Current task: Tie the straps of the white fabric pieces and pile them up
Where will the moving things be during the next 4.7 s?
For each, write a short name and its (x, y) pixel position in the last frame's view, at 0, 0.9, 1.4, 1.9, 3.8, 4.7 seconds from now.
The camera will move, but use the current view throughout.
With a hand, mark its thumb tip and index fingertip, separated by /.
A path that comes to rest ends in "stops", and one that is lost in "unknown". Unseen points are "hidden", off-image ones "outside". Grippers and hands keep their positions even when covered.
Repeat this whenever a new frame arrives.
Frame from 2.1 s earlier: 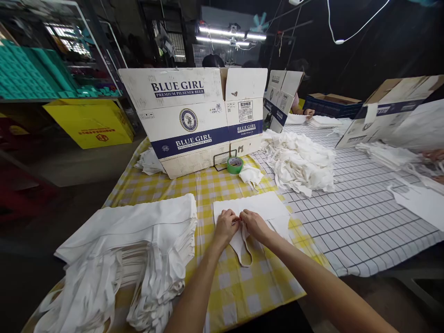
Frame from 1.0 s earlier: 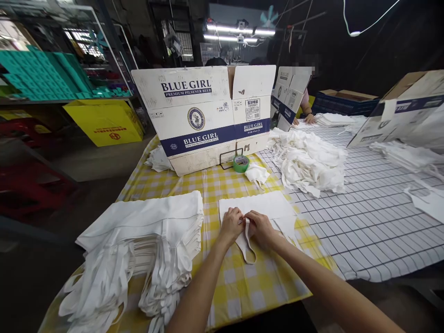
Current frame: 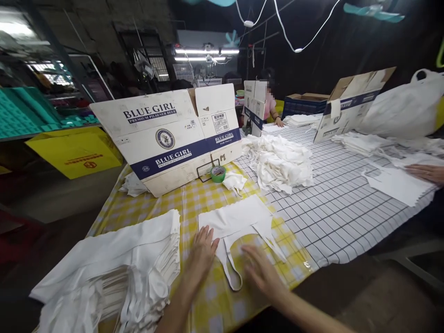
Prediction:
white strapped fabric top: (235, 219) (237, 219) (232, 221) (232, 221) (233, 224) (118, 261)
left hand: (218, 238)/(214, 229) (231, 225)/(227, 211) (210, 228)/(201, 216) (204, 226)/(196, 221) (193, 231)/(199, 234) (46, 258)/(53, 263)
right hand: (248, 266)/(242, 248) (247, 209)/(245, 199) (254, 207)/(253, 197) (257, 207)/(256, 199) (260, 199)/(260, 203) (161, 222)/(168, 225)

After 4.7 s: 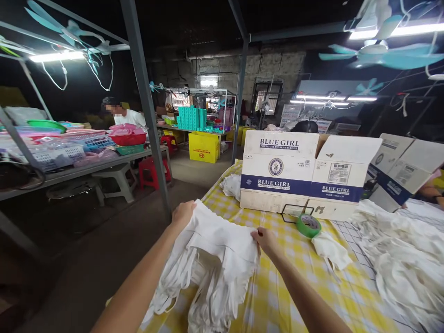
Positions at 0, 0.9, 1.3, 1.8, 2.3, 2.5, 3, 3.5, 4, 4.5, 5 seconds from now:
white strapped fabric top: (331, 251) (331, 251) (331, 251) (326, 242) (304, 305) (314, 321) outside outside (323, 309) (351, 293) (309, 332)
left hand: (196, 203)/(194, 208) (214, 229)/(215, 221) (263, 263)/(267, 239) outside/(310, 315) (324, 310)/(312, 283) (318, 309)/(317, 303) (315, 300)/(312, 304) outside (327, 328)/(323, 330) (307, 262)/(296, 262) outside/(391, 332)
right hand: (253, 231)/(257, 238) (237, 257)/(237, 238) (267, 319)/(260, 300) (342, 248)/(351, 236) (324, 297)/(328, 307) (355, 307)/(360, 323) (402, 310)/(398, 305) (353, 311)/(345, 289) (412, 314)/(391, 302) outside outside/(403, 287)

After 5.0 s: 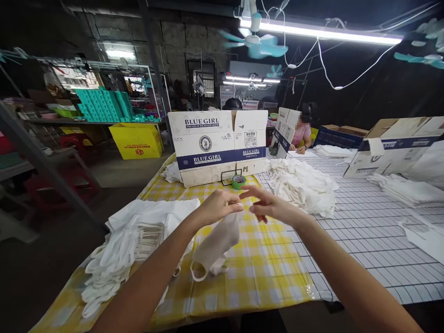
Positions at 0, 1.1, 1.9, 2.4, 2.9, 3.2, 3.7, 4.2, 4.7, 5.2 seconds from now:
white strapped fabric top: (219, 240) (219, 251) (260, 237) (243, 230) (263, 227) (253, 243) (245, 238) (242, 216) (242, 212) (239, 218)
left hand: (242, 206)/(239, 212) (225, 219)/(225, 225) (223, 199)/(220, 204) unknown
right hand: (254, 207)/(245, 190) (237, 212)/(237, 218) (246, 226)/(244, 227) (279, 232)/(283, 236) (315, 219)/(302, 216) (284, 218)/(279, 217) (274, 229)/(277, 229) (269, 213)/(269, 205) (269, 234)/(267, 231) (228, 283)/(223, 282)

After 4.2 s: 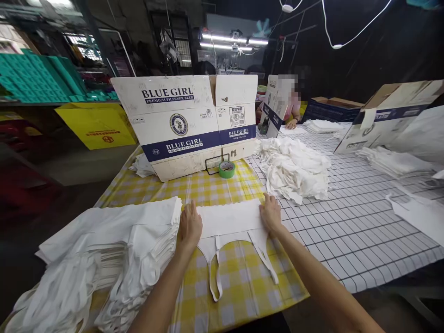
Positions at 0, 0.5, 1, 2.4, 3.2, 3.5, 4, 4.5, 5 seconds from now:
left hand: (200, 215)/(197, 201) (209, 258)/(210, 250) (212, 246)/(217, 233) (248, 231)/(250, 219) (245, 222)/(248, 229) (248, 213)/(249, 215) (243, 199)/(242, 203) (249, 231)/(250, 232) (244, 230)/(242, 232)
right hand: (262, 206)/(262, 196) (264, 233)/(262, 229) (219, 305)/(213, 306) (261, 221)/(259, 224) (270, 221)/(268, 225) (269, 212)/(269, 214) (264, 204)/(265, 205) (276, 230)/(269, 226) (246, 219)/(243, 220)

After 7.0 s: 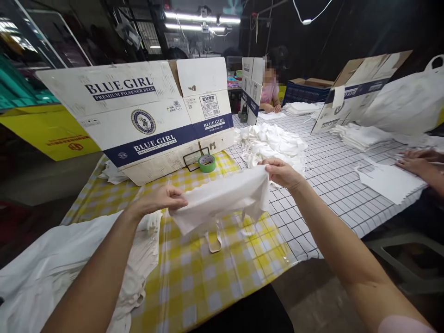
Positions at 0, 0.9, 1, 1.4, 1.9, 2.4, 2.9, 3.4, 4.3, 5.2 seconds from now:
white strapped fabric top: (221, 200) (210, 243) (215, 235) (219, 228) (216, 227) (213, 230) (210, 229) (211, 226) (218, 245) (202, 215)
left hand: (187, 204)/(179, 210) (144, 222)/(145, 226) (170, 219)/(170, 221) (188, 230)/(181, 220) (198, 238)/(189, 224) (222, 254)/(211, 227) (214, 203)/(219, 192) (205, 244)/(214, 241) (192, 270)/(185, 257) (177, 222)/(177, 220)
right hand: (265, 168)/(270, 177) (270, 195)/(268, 196) (256, 200)/(253, 198) (260, 217)/(262, 219) (251, 219)/(256, 222) (244, 215)/(246, 216) (219, 195)/(221, 197) (231, 263)/(225, 261) (218, 219)/(216, 214) (211, 202)/(208, 200)

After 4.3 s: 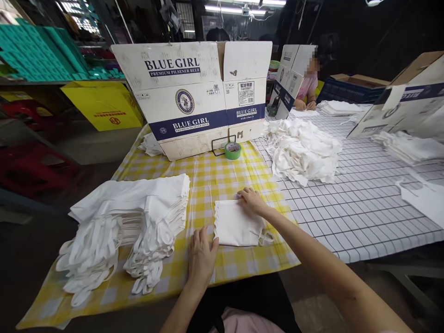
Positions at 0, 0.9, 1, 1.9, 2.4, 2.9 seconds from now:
white strapped fabric top: (239, 223) (235, 190) (232, 183) (242, 215) (249, 222) (243, 217)
left hand: (215, 237)/(209, 225) (212, 192)/(210, 191) (210, 184)/(208, 184) (229, 219)/(225, 210) (242, 227)/(242, 222) (235, 216)/(239, 214)
right hand: (241, 200)/(239, 196) (247, 179)/(241, 178) (248, 179)/(243, 176) (252, 210)/(244, 196) (247, 214)/(245, 217) unknown

